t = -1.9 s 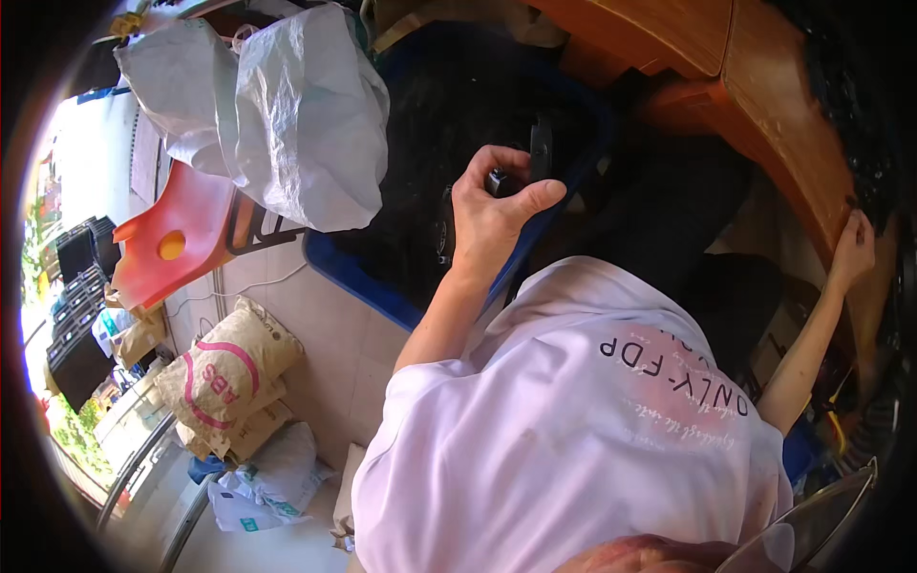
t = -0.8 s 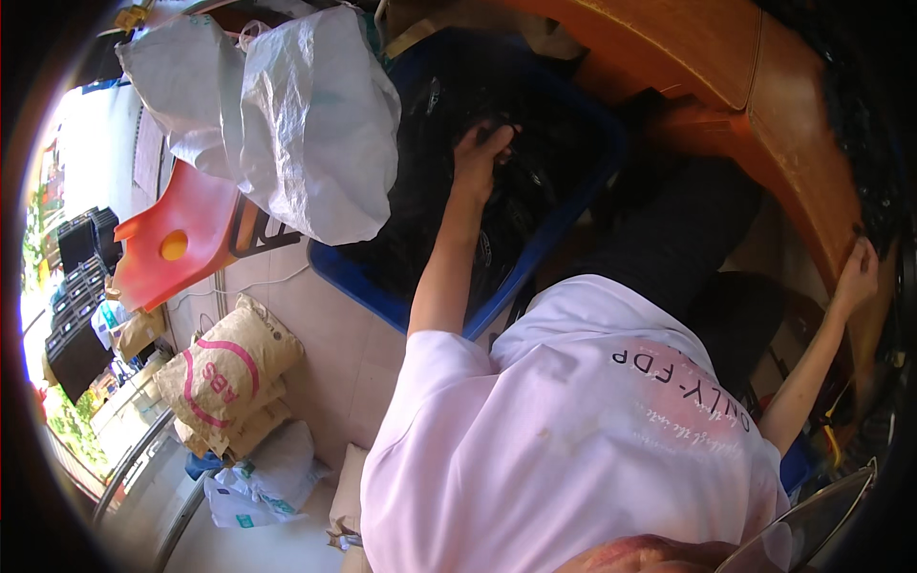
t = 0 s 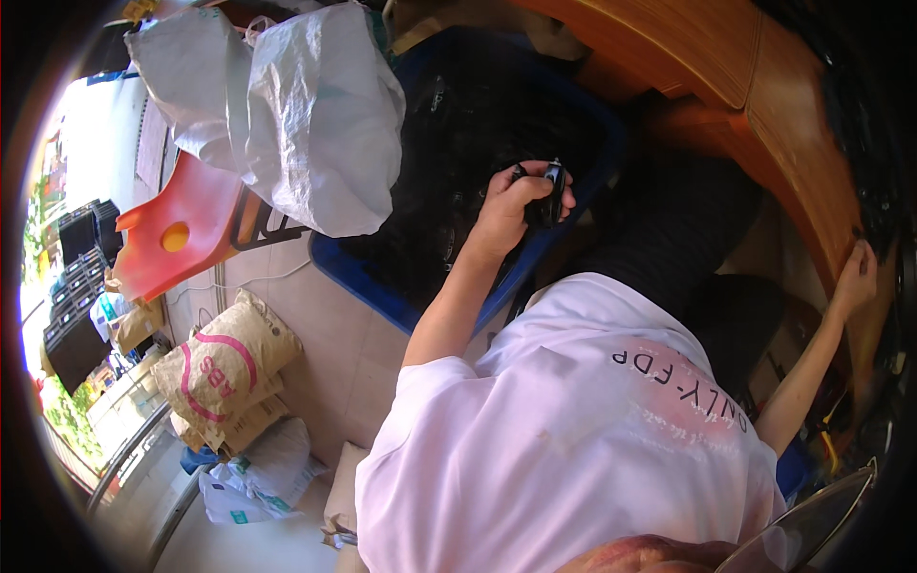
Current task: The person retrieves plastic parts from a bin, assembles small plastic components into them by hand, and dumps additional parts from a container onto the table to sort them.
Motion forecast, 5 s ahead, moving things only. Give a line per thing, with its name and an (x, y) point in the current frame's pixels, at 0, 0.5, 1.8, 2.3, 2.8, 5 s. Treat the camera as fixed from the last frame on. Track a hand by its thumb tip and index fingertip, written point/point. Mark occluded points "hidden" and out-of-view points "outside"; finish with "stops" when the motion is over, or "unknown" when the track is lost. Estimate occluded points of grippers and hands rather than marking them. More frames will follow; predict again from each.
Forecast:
left hand: (548, 184)/(567, 172) (466, 127)/(454, 113) (555, 180)/(564, 165) (502, 67)/(483, 75) (511, 118)/(509, 89) (469, 111)/(462, 104)

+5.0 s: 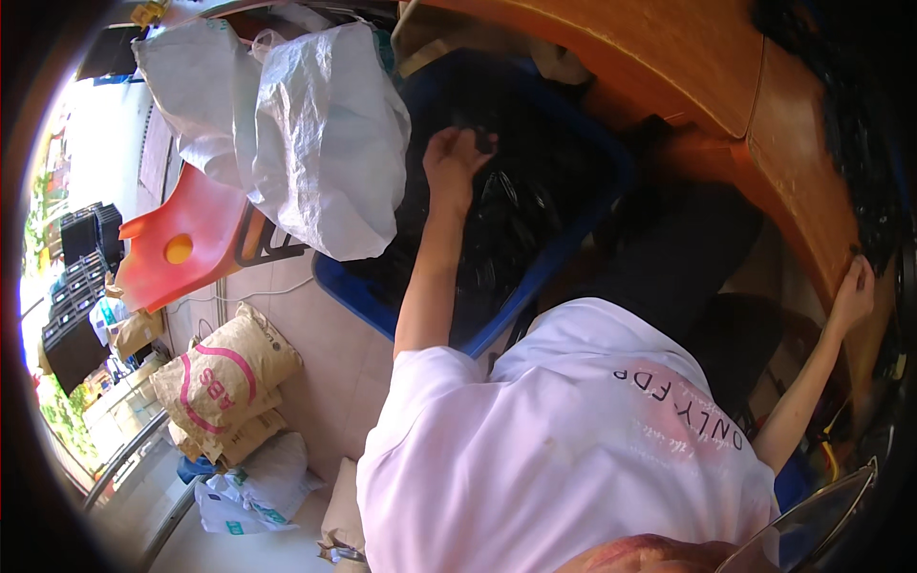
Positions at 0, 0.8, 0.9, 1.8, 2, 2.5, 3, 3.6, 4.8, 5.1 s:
black oblong plastic housing: hidden hidden hidden (553, 182) (566, 192) (560, 214) (538, 203) (513, 190) hidden hidden
left hand: (469, 134)/(462, 127) (505, 191)/(500, 178) (490, 159)/(482, 155) (538, 184)/(557, 160) (550, 192)/(571, 169) (546, 214)/(562, 195) (431, 167)/(418, 158) (518, 202)/(516, 192) (756, 29)/outside (792, 114)/(806, 72)

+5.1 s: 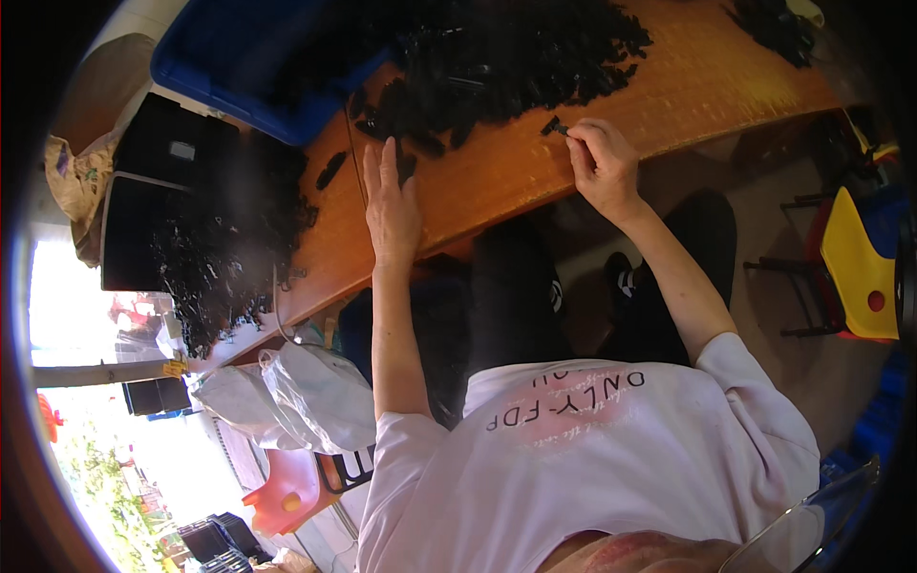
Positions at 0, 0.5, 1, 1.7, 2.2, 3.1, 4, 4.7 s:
bunch of black plastic housings: (405, 166) (424, 194) (474, 222) (477, 276) (392, 216) (437, 222) (453, 241) (398, 158)
small black plastic clip: (563, 130) (528, 165) (493, 199) hidden hidden hidden hidden hidden
small black plastic clip: (550, 126) (550, 126) (550, 126) (550, 126) (551, 129) (509, 192) hidden hidden
left hand: (417, 178)/(392, 147) (422, 203)/(412, 189) (454, 220)/(465, 196) (470, 238)/(498, 253) (385, 223)/(404, 217) (445, 216)/(440, 209) (461, 237)/(463, 226) (404, 161)/(397, 139)
right hand: (574, 140)/(575, 135) (543, 172)/(541, 169) (511, 208)/(509, 199) (506, 260)/(492, 264) (568, 131)/(550, 118) (522, 197)/(521, 195) (492, 267)/(477, 244) (584, 130)/(567, 119)

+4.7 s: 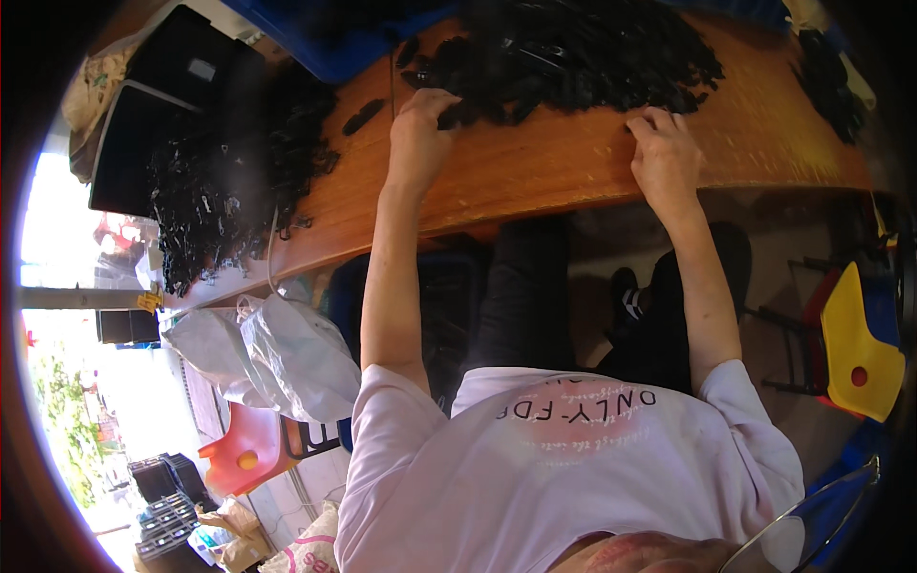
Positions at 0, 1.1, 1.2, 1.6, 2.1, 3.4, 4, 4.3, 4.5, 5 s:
bunch of black plastic housings: (449, 116) (513, 244) (514, 251) (508, 247) (479, 281) hidden hidden hidden hidden hidden
black oblong plastic housing: hidden hidden hidden hidden hidden (531, 225) (529, 219) (521, 219) (519, 219) (499, 169)
left hand: (453, 121)/(453, 96) (514, 220)/(529, 224) (525, 226)/(538, 234) (531, 251)/(534, 243) (492, 301)/(483, 271) (515, 220)/(526, 209) (516, 223)/(521, 208) (511, 226)/(513, 211) (508, 225)/(512, 209) (505, 167)/(509, 160)
right hand: (647, 141)/(635, 125) (553, 254)/(549, 254) (555, 257)/(549, 257) (554, 253)/(543, 241) (579, 201)/(575, 176) (598, 153)/(601, 145) (551, 231)/(550, 221) (550, 240)/(542, 225) (549, 243)/(546, 231) (554, 209)/(539, 181)

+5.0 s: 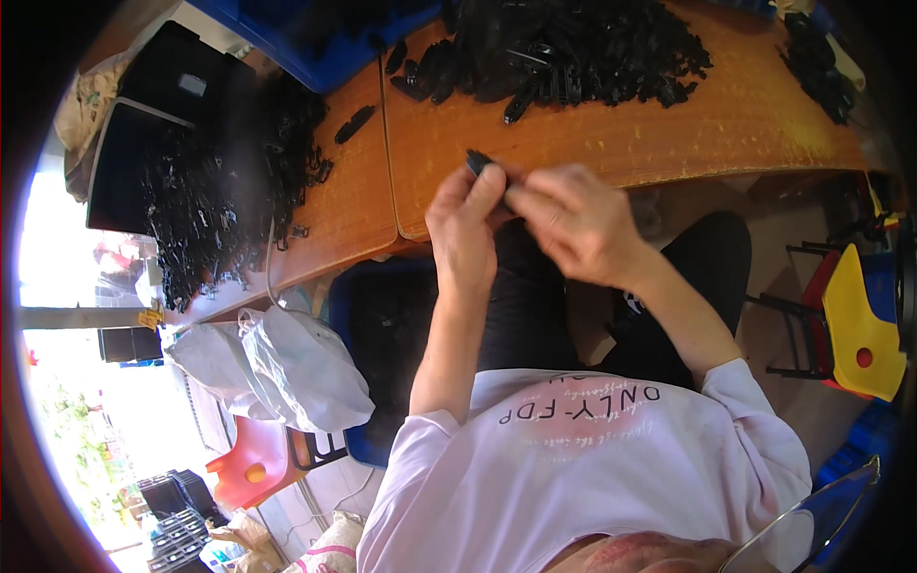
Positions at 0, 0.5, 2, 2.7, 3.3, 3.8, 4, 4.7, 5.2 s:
bunch of black plastic housings: hidden (511, 102) (516, 210) (494, 216) (496, 154) (495, 201) (498, 220) (477, 233) (414, 297)
small black plastic clip: hidden hidden (624, 119) (624, 119) (618, 118) (564, 175) (545, 198) hidden hidden
left hand: (491, 169)/(495, 162) (517, 114)/(502, 89) (512, 214)/(515, 194) (510, 205)/(512, 196) (499, 159)/(495, 130) (491, 184)/(495, 171) (496, 207)/(503, 191) (493, 224)/(490, 217) (433, 293)/(426, 276)
right hand: (544, 208)/(527, 181) (661, 116)/(658, 110) (555, 205)/(557, 196) (541, 244)/(527, 226) (629, 120)/(624, 111) (583, 182)/(586, 182) (564, 204)/(567, 200) (525, 261)/(516, 238) (630, 118)/(620, 86)

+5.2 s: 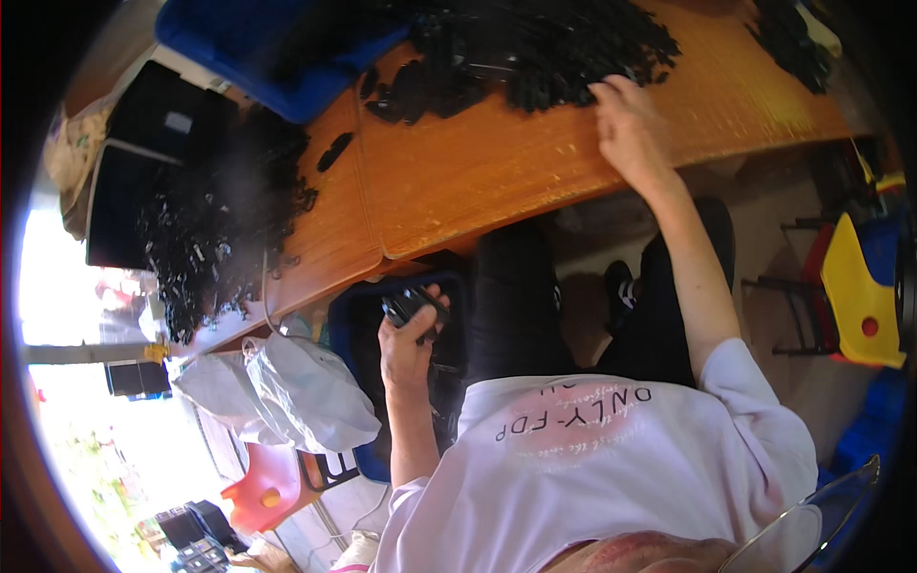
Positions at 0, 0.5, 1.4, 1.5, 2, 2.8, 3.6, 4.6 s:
black oblong plastic housing: (334, 152) (334, 152) (479, 222) (481, 222) (512, 212) (491, 215) hidden hidden
bunch of black plastic housings: hidden hidden hidden hidden hidden hidden (393, 104) (500, 236)
left hand: (430, 305)/(423, 289) (408, 301)/(398, 289) (483, 207)/(478, 193) (483, 209)/(480, 194) (506, 210)/(516, 187) (491, 217)/(502, 196) (394, 117)/(393, 97) (493, 226)/(508, 213)
right hand: (611, 119)/(598, 89) (616, 115)/(614, 106) (626, 126)/(627, 115) (626, 125)/(626, 113) (578, 142)/(582, 137) (524, 244)/(520, 233) (605, 148)/(596, 135) (534, 226)/(532, 221)

